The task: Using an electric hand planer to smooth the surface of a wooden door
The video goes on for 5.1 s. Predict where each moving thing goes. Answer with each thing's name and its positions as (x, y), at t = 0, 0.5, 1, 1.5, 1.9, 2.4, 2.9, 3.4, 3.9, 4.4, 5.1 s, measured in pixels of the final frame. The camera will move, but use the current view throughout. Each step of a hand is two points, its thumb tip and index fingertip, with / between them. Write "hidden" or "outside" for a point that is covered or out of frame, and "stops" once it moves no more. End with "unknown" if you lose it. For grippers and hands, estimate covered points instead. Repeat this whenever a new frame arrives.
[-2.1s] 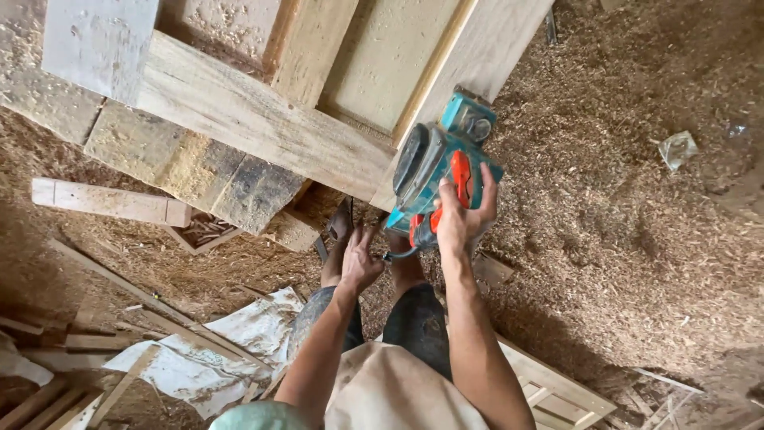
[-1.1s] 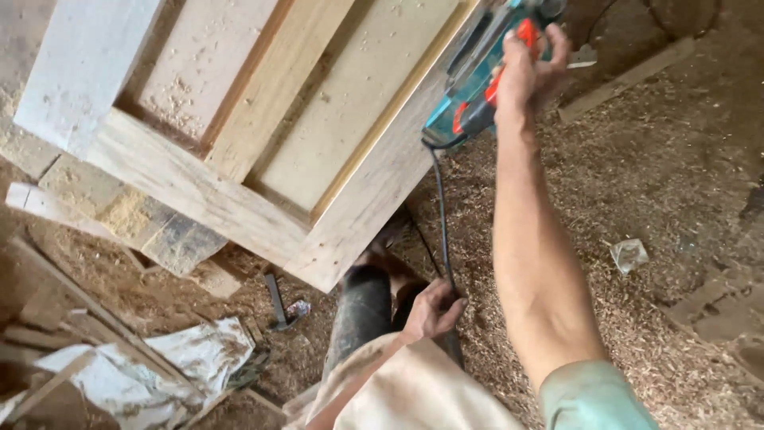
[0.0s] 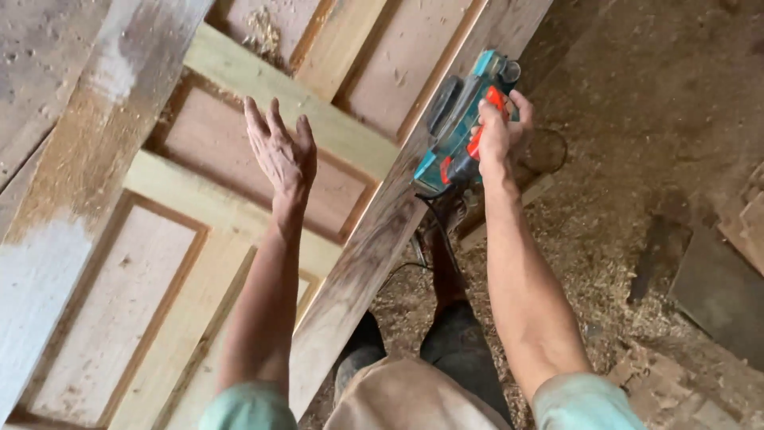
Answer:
teal electric hand planer with orange handle and cord: (468, 125) outside outside (581, 29) (544, 5) outside (596, 155) (572, 204) (504, 60) outside (575, 152)
left hand: (302, 117)/(274, 100) (334, 21)/(299, 8) (342, 22)/(298, 11) (336, 26)/(296, 12) (342, 24)/(303, 7) (349, 12)/(306, 2) (344, 12)/outside (347, 46)/(291, 38) outside outside outside
right hand: (484, 103)/(510, 93) outside outside (594, 29)/(620, 15) (541, 9)/outside outside (614, 153)/(618, 137) (575, 209)/(589, 187) (491, 65)/(514, 52) outside (589, 151)/(594, 135)

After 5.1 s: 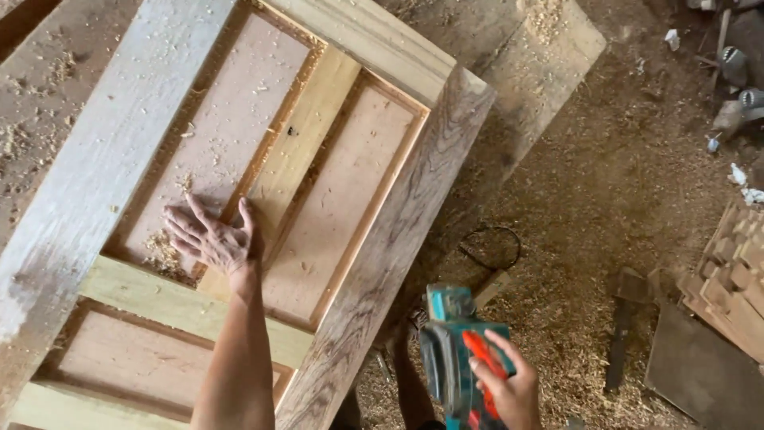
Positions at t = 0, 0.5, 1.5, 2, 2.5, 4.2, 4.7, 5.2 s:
teal electric hand planer with orange handle and cord: (466, 358) outside outside outside outside hidden hidden hidden
paneled wooden door: (179, 322) (179, 322) (179, 322) outside (193, 401) (4, 424) outside outside
left hand: (243, 198)/(181, 194) (353, 414)/(316, 382) outside/(285, 421) outside outside unknown
right hand: (475, 364)/(485, 334) outside/(526, 412) outside/(545, 419) outside outside/(534, 397) unknown

